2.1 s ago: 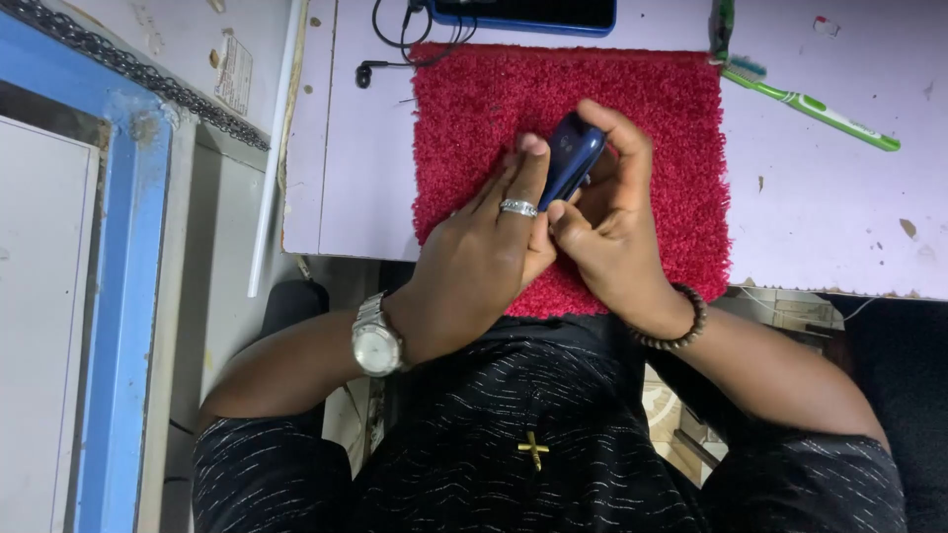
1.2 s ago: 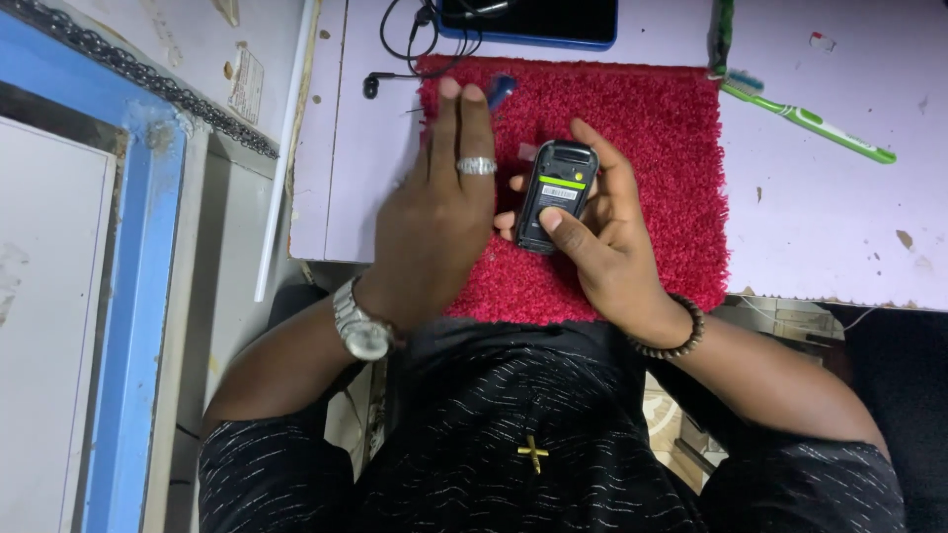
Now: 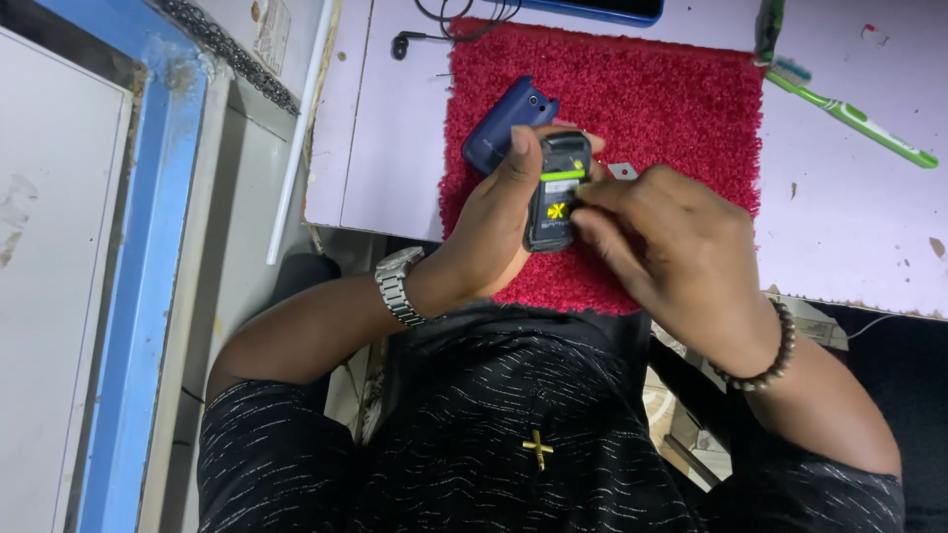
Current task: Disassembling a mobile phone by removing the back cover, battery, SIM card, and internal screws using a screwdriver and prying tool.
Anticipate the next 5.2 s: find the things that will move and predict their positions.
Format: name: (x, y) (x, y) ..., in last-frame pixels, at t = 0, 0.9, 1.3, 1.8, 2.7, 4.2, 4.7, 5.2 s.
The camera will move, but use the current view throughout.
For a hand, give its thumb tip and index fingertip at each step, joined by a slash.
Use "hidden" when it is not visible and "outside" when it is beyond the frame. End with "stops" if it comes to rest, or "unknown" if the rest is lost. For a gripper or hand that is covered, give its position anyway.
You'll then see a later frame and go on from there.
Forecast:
blue flip phone: (558, 191) (568, 206) (571, 205) (570, 203) (565, 205) (564, 196) (548, 187) (558, 196)
black and green phone battery: (558, 206) (574, 220) (575, 240) (658, 227) (772, 170) (757, 155) stops
green and white SIM card: hidden hidden hidden (582, 197) (576, 201) (573, 192) (556, 180) (565, 196)
pale white SIM card: hidden hidden hidden (560, 197) (554, 199) (553, 190) (536, 181) hidden
left hand: (517, 138)/(601, 148) (557, 161)/(614, 164) (556, 159)/(614, 167) (546, 147)/(627, 171) (539, 142)/(626, 177) (531, 136)/(607, 159) (508, 127)/(582, 138) (530, 142)/(601, 154)
right hand: (579, 221)/(592, 197) (560, 249)/(591, 194) (569, 267)/(616, 244) (655, 248)/(643, 233) (769, 124)/(816, 162) (584, 209)/(587, 204) (559, 237)/(559, 187) (590, 201)/(590, 188)

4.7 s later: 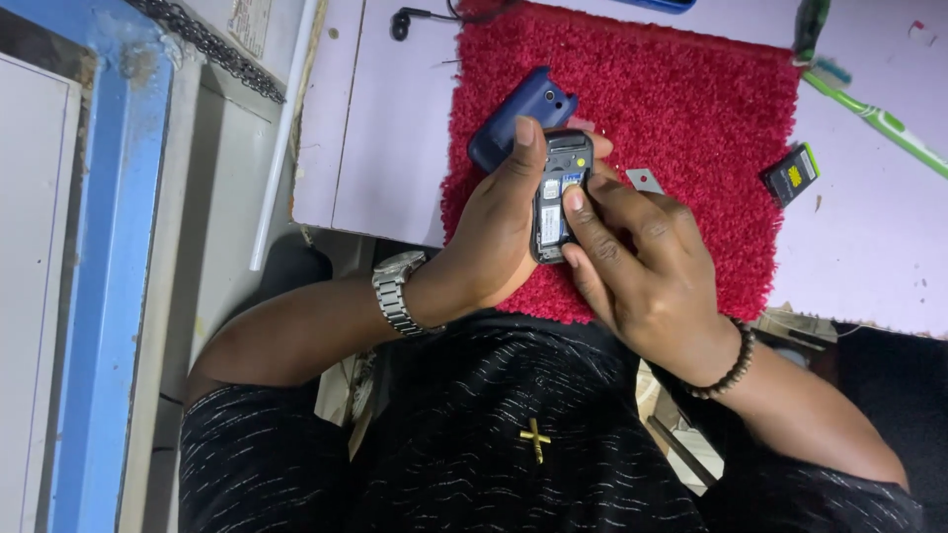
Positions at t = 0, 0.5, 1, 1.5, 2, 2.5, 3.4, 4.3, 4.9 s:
blue flip phone: (563, 195) (574, 207) (574, 209) (577, 211) (562, 199) (557, 196) (572, 202) stops
green and white SIM card: (572, 188) (582, 209) (581, 214) (585, 212) hidden hidden hidden hidden hidden
pale white SIM card: (550, 188) hidden hidden hidden (551, 192) (545, 189) (560, 195) (566, 208) (564, 203)
left hand: (523, 130)/(602, 140) (549, 151)/(621, 160) (556, 147)/(621, 170) (557, 154)/(615, 161) (521, 130)/(604, 147) (517, 128)/(606, 147) (537, 144)/(620, 151) (551, 148)/(635, 176) (548, 139)/(624, 165)
right hand: (571, 249)/(575, 197) (610, 217)/(610, 200) (589, 219)/(594, 201) (590, 219)/(606, 194) (559, 255)/(579, 197) (563, 249)/(567, 206) (685, 149)/(694, 180) (625, 200)/(622, 196) (618, 200)/(616, 189)

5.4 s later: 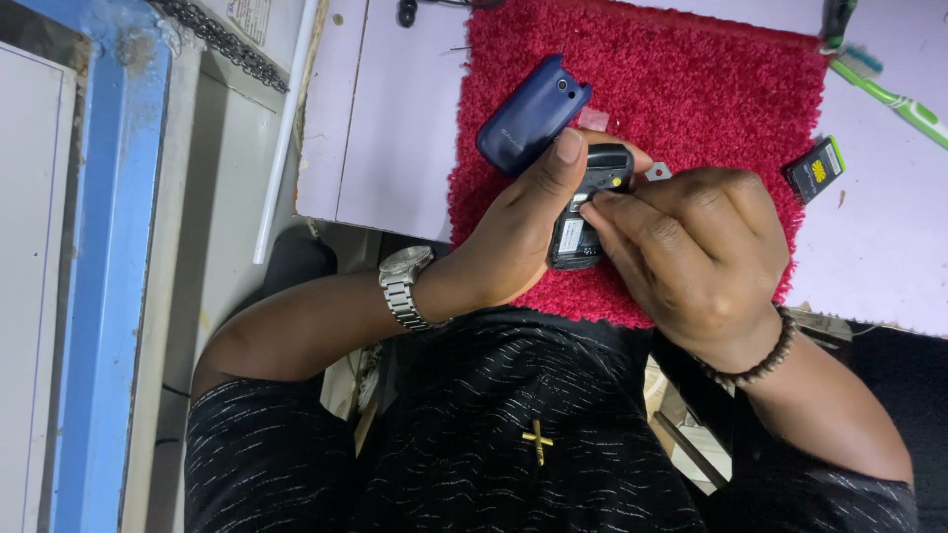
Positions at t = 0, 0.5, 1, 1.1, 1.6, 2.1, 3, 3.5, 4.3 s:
blue flip phone: (587, 206) (587, 201) (584, 198) (584, 199) (586, 200) (585, 206) (692, 168) (598, 170) (678, 189)
left hand: (568, 139)/(644, 164) (565, 137)/(643, 162) (561, 129)/(634, 155) (562, 130)/(638, 157) (569, 137)/(637, 156) (569, 138)/(635, 157) (734, 214)/(705, 141) (568, 95)/(665, 101) (643, 269)/(711, 169)
right hand: (587, 198)/(607, 197) (591, 203)/(597, 196) (606, 192)/(613, 184) (602, 187)/(612, 185) (582, 203)/(594, 195) (578, 202)/(600, 194) (724, 205)/(678, 176) (643, 251)/(684, 193) (672, 267)/(729, 98)

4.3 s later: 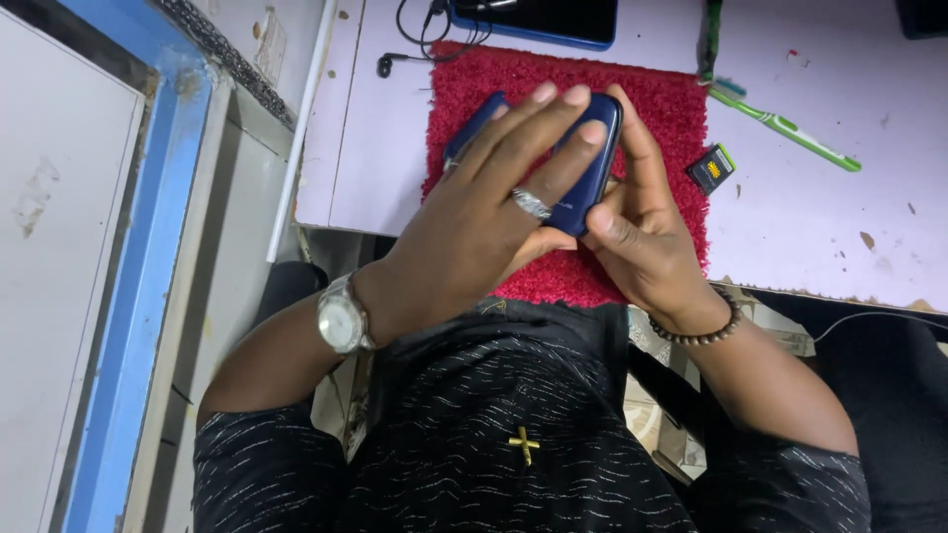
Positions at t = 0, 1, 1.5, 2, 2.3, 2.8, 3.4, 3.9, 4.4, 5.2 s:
blue flip phone: (587, 163) (583, 162) (532, 184) (511, 197) (523, 200) (573, 226) (604, 186) (515, 188) (514, 182) (511, 180)
green and black screwdriver: (709, 38) (709, 38) (709, 38) (709, 38) (709, 38) (709, 38) (709, 38) (709, 38) (682, 83) (630, 164)
left hand: (580, 242)/(593, 132) (559, 228)/(566, 159) (457, 125)/(464, 75) (436, 104)/(442, 52) (474, 149)/(469, 91) (620, 337)/(630, 316) (591, 265)/(587, 184) (478, 123)/(546, 144) (478, 115)/(559, 143) (477, 116)/(548, 148)
right hand: (588, 219)/(615, 99) (580, 206)/(621, 103) (578, 239)/(524, 184) (551, 262)/(530, 256) (554, 249)/(537, 243) (588, 253)/(574, 220) (618, 234)/(595, 151) (657, 123)/(665, 105) unknown

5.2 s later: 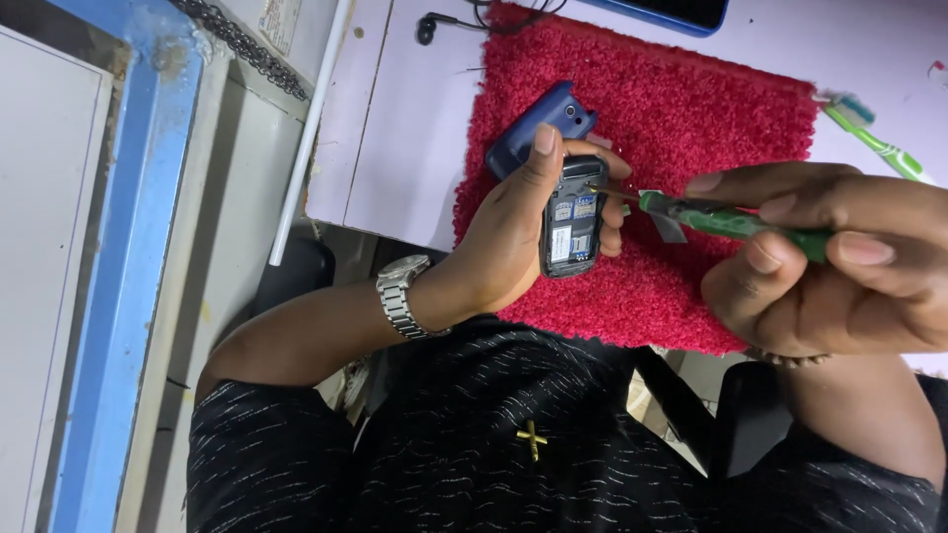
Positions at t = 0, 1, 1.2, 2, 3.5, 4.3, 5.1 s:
blue flip phone: (573, 216) (573, 215) (577, 216) (577, 216) (574, 213) (537, 222) (600, 198)
green and black screwdriver: (726, 221) (712, 201) (722, 192) (721, 202) (787, 157) (763, 156) (758, 130)
left hand: (547, 139)/(623, 177) (548, 135)/(621, 173) (552, 136)/(624, 173) (550, 139)/(623, 170) (554, 144)/(623, 151) (563, 202)/(588, 156) (569, 181)/(618, 147)
right hand: (783, 192)/(751, 240) (680, 262)/(725, 186) (710, 219)/(724, 200) (713, 214)/(753, 209) (844, 126)/(869, 103) (810, 101)/(822, 97) (815, 60)/(802, 70)

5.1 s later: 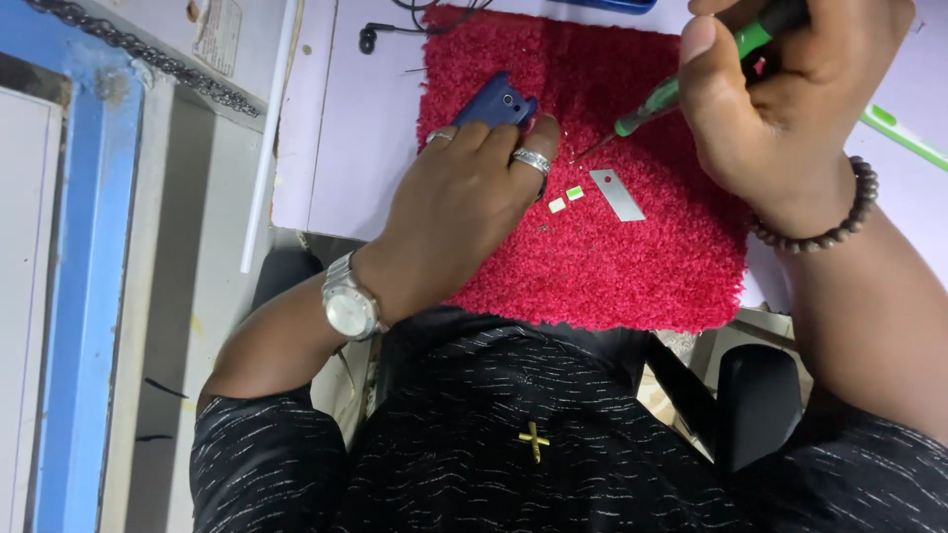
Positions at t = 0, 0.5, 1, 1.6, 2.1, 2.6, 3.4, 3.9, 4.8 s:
blue flip phone: (541, 181) (419, 92) (397, 90) (479, 146) (504, 158) (523, 175) (473, 155) stops
blue phone back cover: (493, 111) (493, 111) (493, 111) (496, 100) (535, 208) (540, 208) (518, 211) stops
green and black screwdriver: (671, 93) (658, 92) (664, 85) (671, 78) (641, 109) (631, 103) (596, 164) (570, 162) (565, 158)
left hand: (511, 168)/(549, 128) (363, 100)/(396, 54) (351, 113)/(376, 77) (454, 137)/(463, 99) (490, 181)/(519, 105) (526, 200)/(538, 138) (409, 74)/(533, 93) (413, 70)/(528, 97) (419, 63)/(529, 98)
right hand: (706, 15)/(710, 29) (684, 13)/(694, 18) unknown

